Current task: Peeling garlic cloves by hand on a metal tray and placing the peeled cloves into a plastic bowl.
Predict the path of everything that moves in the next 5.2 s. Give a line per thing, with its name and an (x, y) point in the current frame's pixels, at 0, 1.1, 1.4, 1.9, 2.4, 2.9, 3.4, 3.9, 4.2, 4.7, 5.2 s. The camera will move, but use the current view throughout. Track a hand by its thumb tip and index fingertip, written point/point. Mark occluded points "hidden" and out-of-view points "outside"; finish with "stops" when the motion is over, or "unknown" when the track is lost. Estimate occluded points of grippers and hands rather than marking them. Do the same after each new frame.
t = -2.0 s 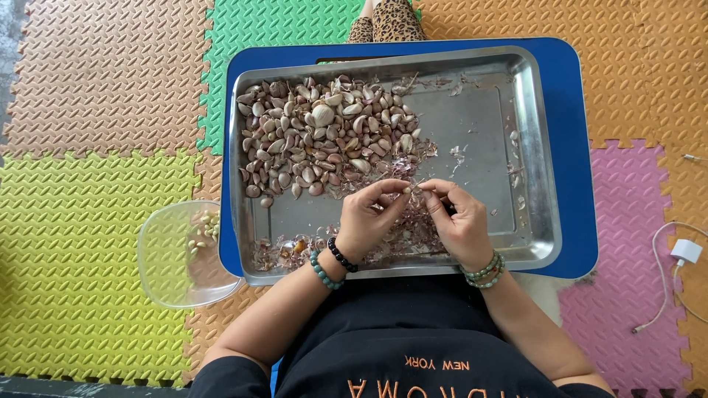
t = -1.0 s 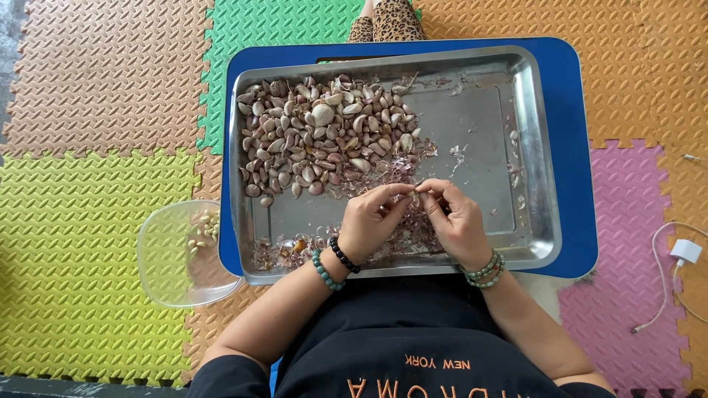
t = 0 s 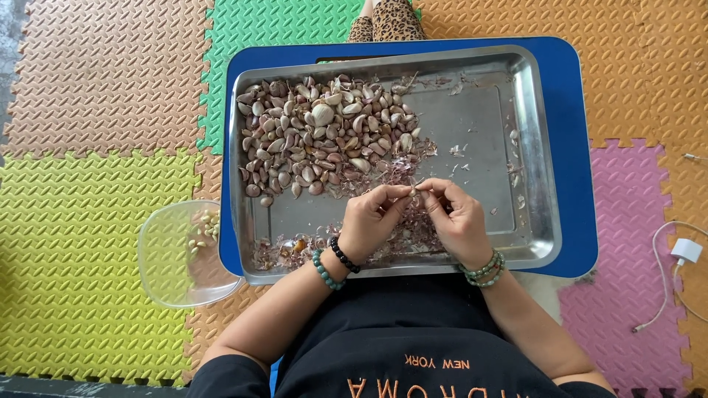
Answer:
small garlic clove: (413, 191) (407, 189) (400, 183) (406, 187) stops
left hand: (406, 199)/(407, 192) (404, 192)/(406, 184) (398, 183)/(400, 176) (404, 191)/(403, 182) (404, 194)/(402, 185) (407, 198)/(409, 188) (403, 194)/(403, 185) stops

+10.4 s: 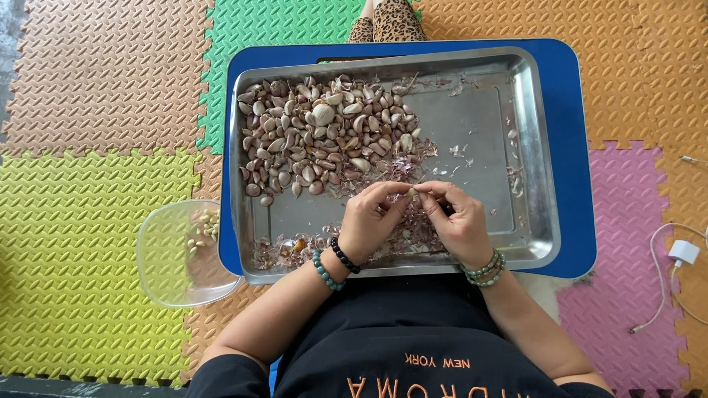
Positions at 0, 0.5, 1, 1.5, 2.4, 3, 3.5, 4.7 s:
small garlic clove: (413, 192) (409, 189) (401, 182) (405, 184) (408, 190) (244, 166) hidden hidden
small black-handled knife: (444, 205) (447, 201) (448, 199) (443, 206) (454, 198) (460, 205) stops
left hand: (408, 197)/(410, 188) (405, 193)/(405, 184) (400, 187)/(396, 178) (399, 186)/(396, 182) (405, 194)/(404, 184) (240, 172)/(231, 164) (154, 248)/(142, 242) (362, 176)/(378, 162)
right hand: (422, 194)/(416, 188) (427, 190)/(422, 187) (432, 188)/(426, 186) (422, 194)/(419, 184) (442, 184)/(435, 176) (447, 190)/(448, 187) (452, 190)/(450, 179) (443, 187)/(443, 184)

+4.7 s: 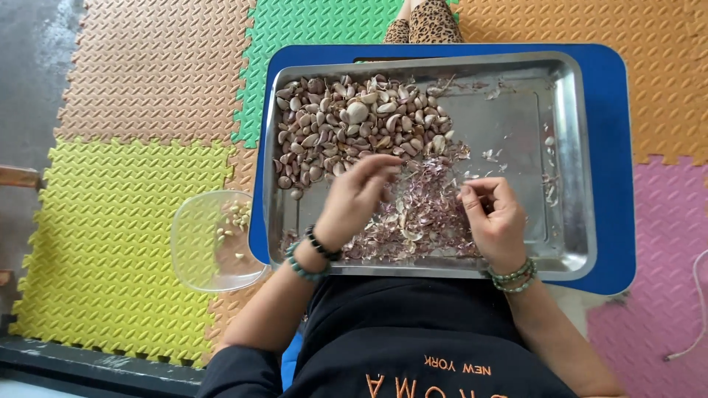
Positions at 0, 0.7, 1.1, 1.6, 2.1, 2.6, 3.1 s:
small black-handled knife: (483, 202) (472, 204) stops
left hand: (384, 172)/(400, 159) (429, 185)/(435, 178) (431, 188)/(436, 183) (431, 189)/(438, 184) (431, 192)/(443, 189) (439, 198)/(433, 166) (433, 188)/(433, 176)
right hand: (465, 187)/(466, 184) (448, 191)/(444, 183) stops

